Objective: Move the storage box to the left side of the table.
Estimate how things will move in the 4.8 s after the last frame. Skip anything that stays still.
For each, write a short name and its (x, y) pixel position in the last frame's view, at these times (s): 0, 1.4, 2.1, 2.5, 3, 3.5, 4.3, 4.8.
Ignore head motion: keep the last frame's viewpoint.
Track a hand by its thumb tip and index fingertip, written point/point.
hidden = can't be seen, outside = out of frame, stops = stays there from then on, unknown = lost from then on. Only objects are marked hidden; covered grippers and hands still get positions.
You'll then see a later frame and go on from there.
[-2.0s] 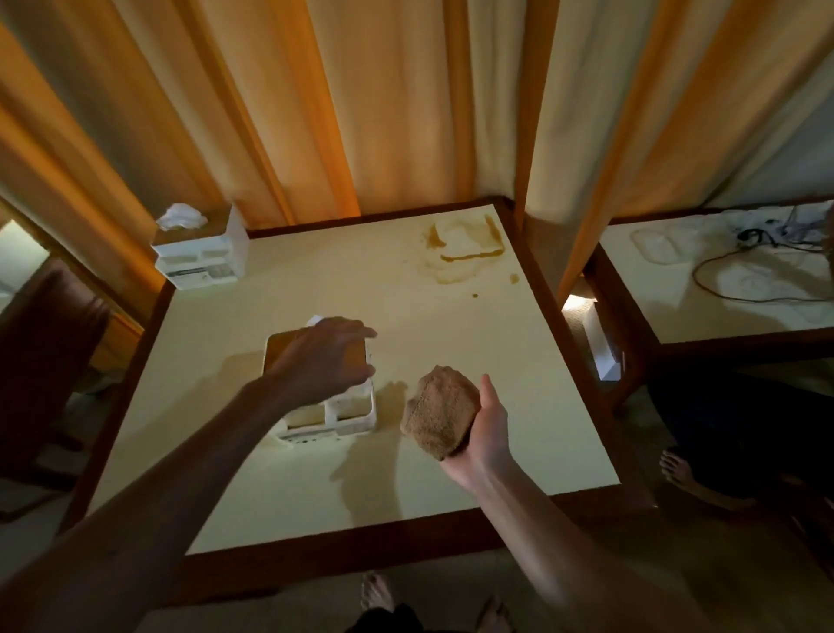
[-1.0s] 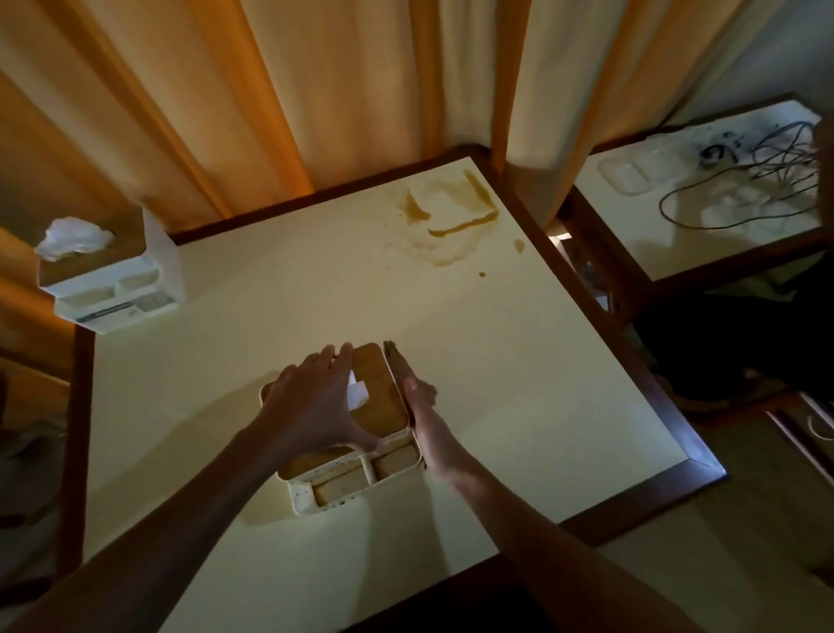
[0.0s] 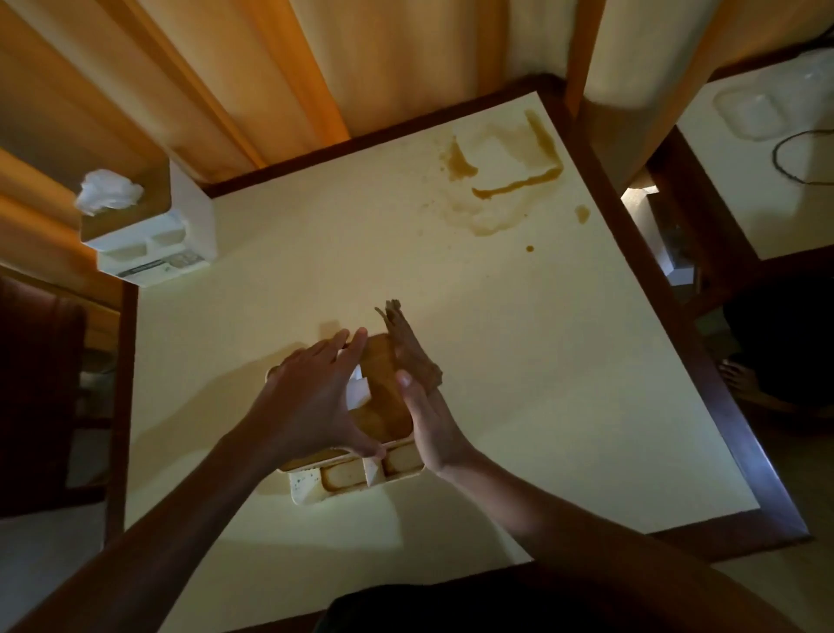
white tissue storage box with wooden lid: (348, 416) (345, 414) (347, 421) (339, 415) (337, 402) (339, 399) (344, 416) (348, 413)
brown cleaning cloth: (410, 352) (492, 406) (498, 415) (402, 367) (424, 406) (406, 363) (487, 429) (490, 431)
left hand: (390, 455)/(362, 320) (400, 414)/(363, 277) (375, 478)/(374, 323) (380, 472)/(358, 319) (382, 468)/(355, 317) (382, 466)/(353, 316) (387, 347)/(260, 300) (401, 374)/(325, 276)
right hand: (391, 355)/(384, 322) (537, 379)/(489, 373) (546, 387)/(495, 383) (390, 364)/(360, 357) (412, 409)/(397, 379) (400, 368)/(370, 360) (528, 403)/(481, 396) (527, 404)/(483, 391)

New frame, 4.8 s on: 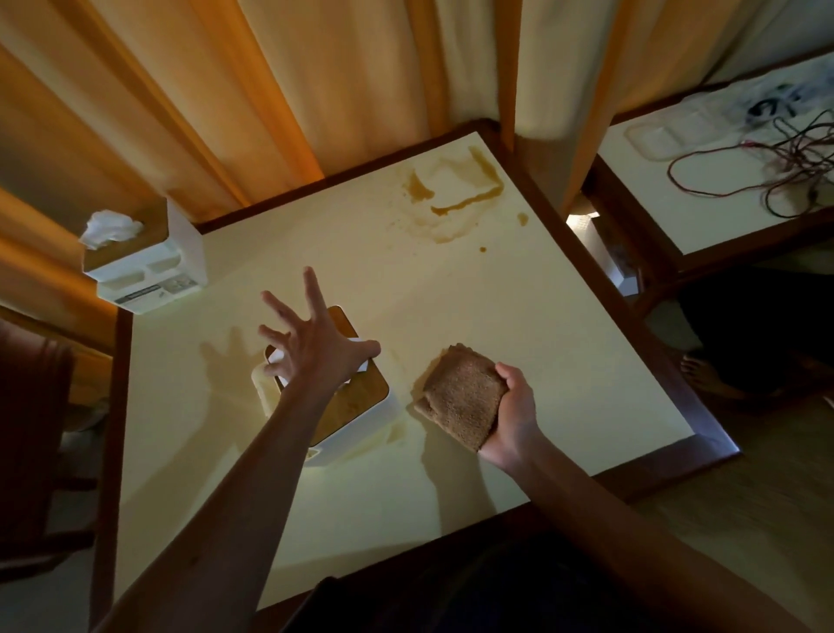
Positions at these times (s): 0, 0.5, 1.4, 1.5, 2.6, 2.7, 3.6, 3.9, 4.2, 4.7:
white tissue storage box with wooden lid: (334, 386) (329, 383) (343, 386) (341, 389) (335, 382) (333, 380) (338, 370) (352, 379) (342, 379) (335, 381)
brown cleaning cloth: (461, 397) (391, 360) (410, 341) (391, 326) (355, 314) (356, 318) (450, 401) (472, 377) (463, 375) (408, 380)
left hand: (379, 350)/(309, 267) (383, 349)/(304, 275) (369, 434)/(339, 316) (366, 436)/(349, 317) (376, 426)/(348, 324) (376, 423)/(346, 321) (340, 429)/(360, 316) (344, 457)/(386, 332) (408, 403)/(357, 291) (378, 434)/(358, 308)
right hand: (489, 367)/(453, 364) (390, 334)/(361, 357) (421, 326)/(393, 319) (396, 319)/(361, 331) (352, 317)/(349, 289) (359, 332)/(350, 300) (468, 367)/(439, 381) (499, 345)/(491, 353) (480, 343)/(468, 353) (395, 391)/(391, 355)

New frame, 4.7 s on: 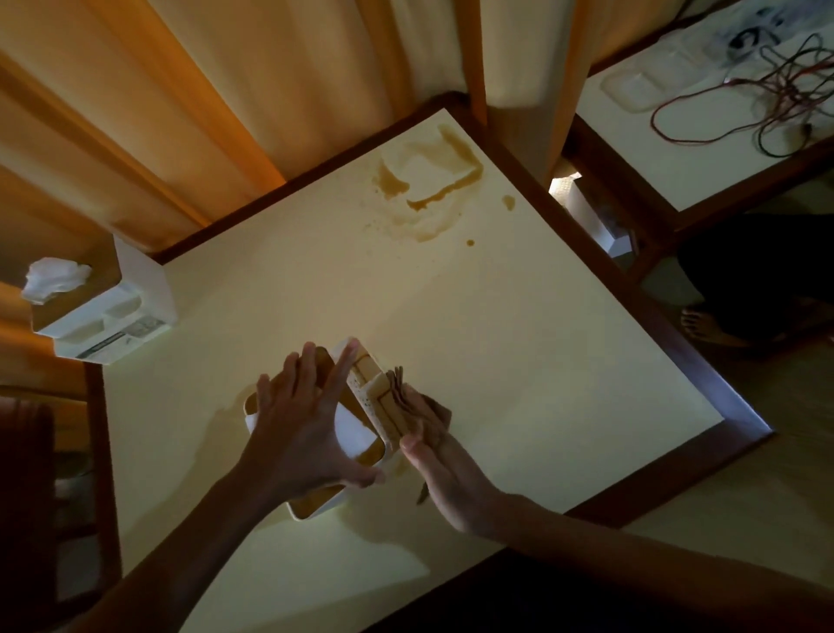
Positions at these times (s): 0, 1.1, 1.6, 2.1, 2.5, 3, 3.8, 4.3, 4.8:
white tissue storage box with wooden lid: (331, 428) (332, 418) (332, 422) (331, 429) (329, 428) (337, 432) (346, 445) stops
brown cleaning cloth: (412, 414) (422, 407) (366, 338) (422, 398) (378, 349) (383, 352) (479, 435) (369, 375) (377, 369)
left hand: (388, 478)/(344, 340) (386, 475)/(344, 341) (388, 475)/(340, 340) (385, 478)/(321, 339) (260, 401)/(226, 406) (257, 492)/(307, 494) (362, 430)/(308, 351) (324, 401)/(301, 371) (325, 400)/(305, 376)
right hand: (399, 430)/(389, 388) (426, 376)/(399, 349) (367, 354)/(338, 357) (424, 387)/(396, 377) (378, 322)/(347, 337) (374, 330)/(338, 341) (484, 403)/(458, 412) (391, 395)/(360, 371) (392, 391)/(367, 367)

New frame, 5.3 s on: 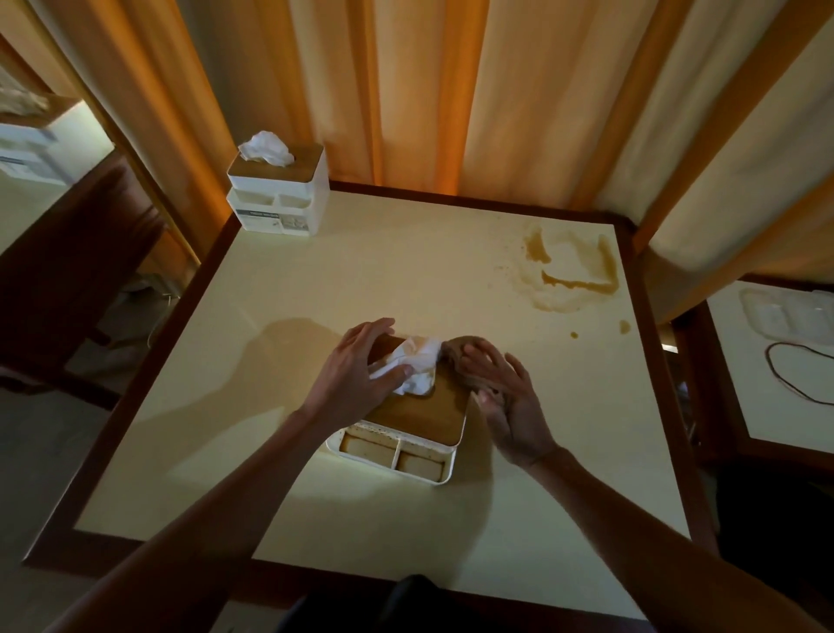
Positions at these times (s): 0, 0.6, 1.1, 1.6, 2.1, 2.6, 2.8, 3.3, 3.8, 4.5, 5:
white tissue storage box with wooden lid: (400, 410) (424, 408) (436, 419) (441, 414) (441, 413) (440, 415) (445, 416) (447, 420) (416, 415) (410, 423) (412, 423)
brown cleaning cloth: (470, 362) (497, 452) (475, 385) (457, 360) (479, 433) (475, 403) (528, 413) (501, 532) (498, 422) (480, 441) (479, 436)
left hand: (410, 366)/(392, 320) (384, 394)/(363, 364) (423, 496)/(423, 357) (423, 495)/(428, 356) (426, 493)/(431, 356) (434, 480)/(436, 359) (440, 408)/(440, 386) (420, 363)/(423, 342) (375, 416)/(366, 409) (438, 425)/(434, 406) (427, 419)/(431, 406)
right hand: (481, 383)/(460, 355) (511, 432)/(491, 415) (483, 410)/(462, 373) (465, 382)/(444, 350) (473, 472)/(457, 425) (485, 408)/(460, 386) (555, 410)/(533, 393) (531, 496)/(493, 497) (500, 397)/(473, 378) (490, 486)/(480, 438) (489, 478)/(478, 436)

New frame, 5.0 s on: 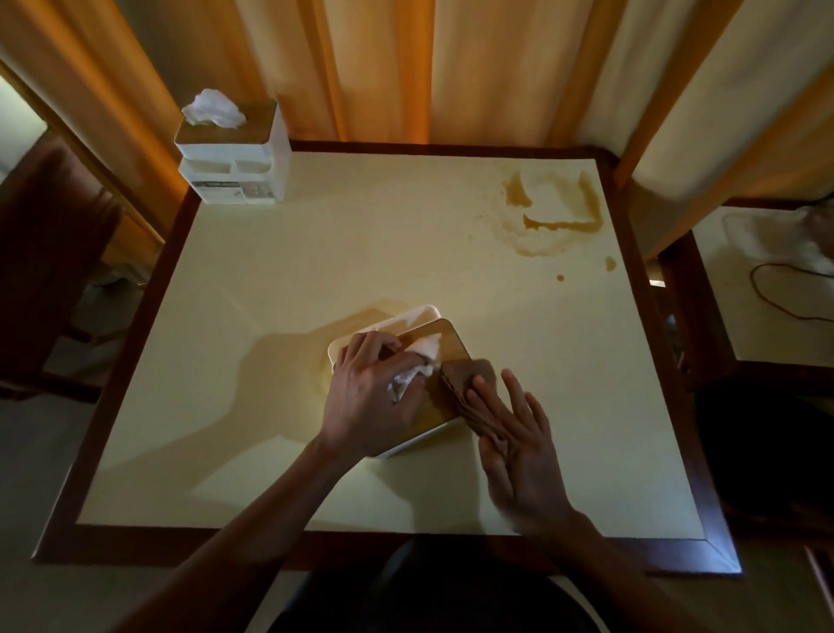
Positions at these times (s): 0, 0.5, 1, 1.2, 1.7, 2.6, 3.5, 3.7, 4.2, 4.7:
white tissue storage box with wooden lid: (403, 384) (409, 384) (409, 384) (396, 361) (398, 359) (434, 370) (421, 314) (437, 300) (442, 295) (442, 295)
brown cleaning cloth: (470, 389) (497, 344) (478, 456) (493, 369) (447, 373) (530, 370) (506, 345) (495, 400) (389, 466) (382, 436)
left hand: (418, 378)/(420, 365) (426, 375)/(421, 356) (354, 361)/(357, 352) (409, 429)/(347, 352) (432, 435)/(359, 341) (403, 379)/(358, 331) (344, 349)/(357, 341) (365, 350)/(375, 336) (384, 417)/(387, 442) (365, 410)/(361, 407)
right hand: (484, 428)/(470, 389) (518, 322)/(482, 312) (522, 420)/(484, 420) (510, 354)/(482, 339) (464, 399)/(436, 369) (562, 372)/(545, 345) (539, 346)/(505, 317) (539, 391)/(501, 371) (396, 438)/(390, 429) (406, 411)/(400, 409)

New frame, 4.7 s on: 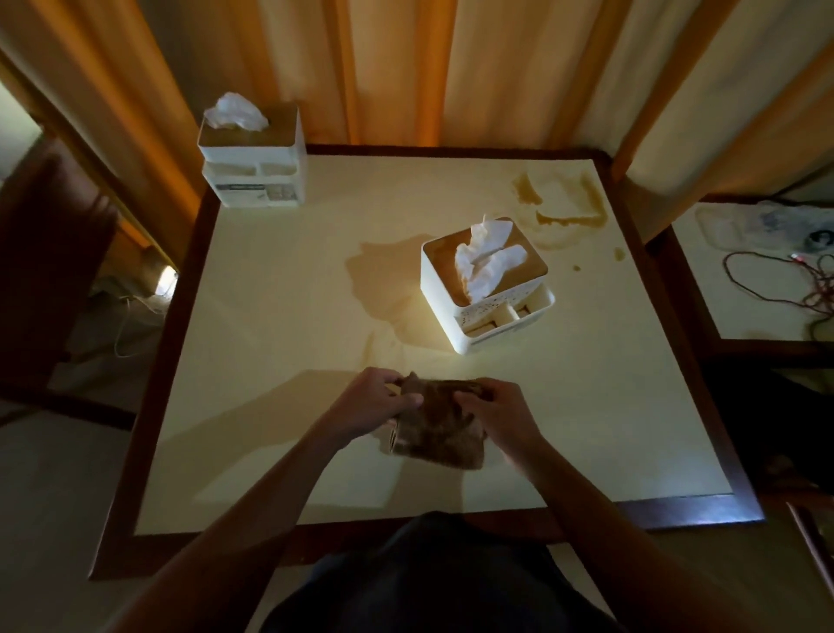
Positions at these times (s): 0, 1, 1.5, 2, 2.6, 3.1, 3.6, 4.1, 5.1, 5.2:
white tissue storage box with wooden lid: (486, 285) (486, 285) (486, 285) (486, 285) (497, 283) (497, 317) (533, 358) (522, 363) stops
brown cleaning cloth: (438, 422) (433, 432) (431, 440) (456, 433) (525, 381) (576, 332) (589, 342) (594, 360) (590, 360) (584, 364)
left hand: (420, 398)/(413, 396) (409, 428)/(411, 415) (419, 433)/(407, 396) (428, 419)/(429, 403) (492, 306)/(463, 230) (527, 349)/(451, 268) (576, 412)/(546, 277) (552, 420)/(575, 294) (557, 417)/(539, 288) (558, 418)/(541, 287)
right hand: (458, 397)/(452, 395) (474, 455)/(467, 447) (460, 457)/(462, 447) (467, 439)/(471, 430) (535, 388)/(519, 374) (581, 350)/(566, 346) (601, 379)/(575, 360) (562, 344)/(570, 375) (579, 284)/(546, 354) (564, 302)/(536, 358)

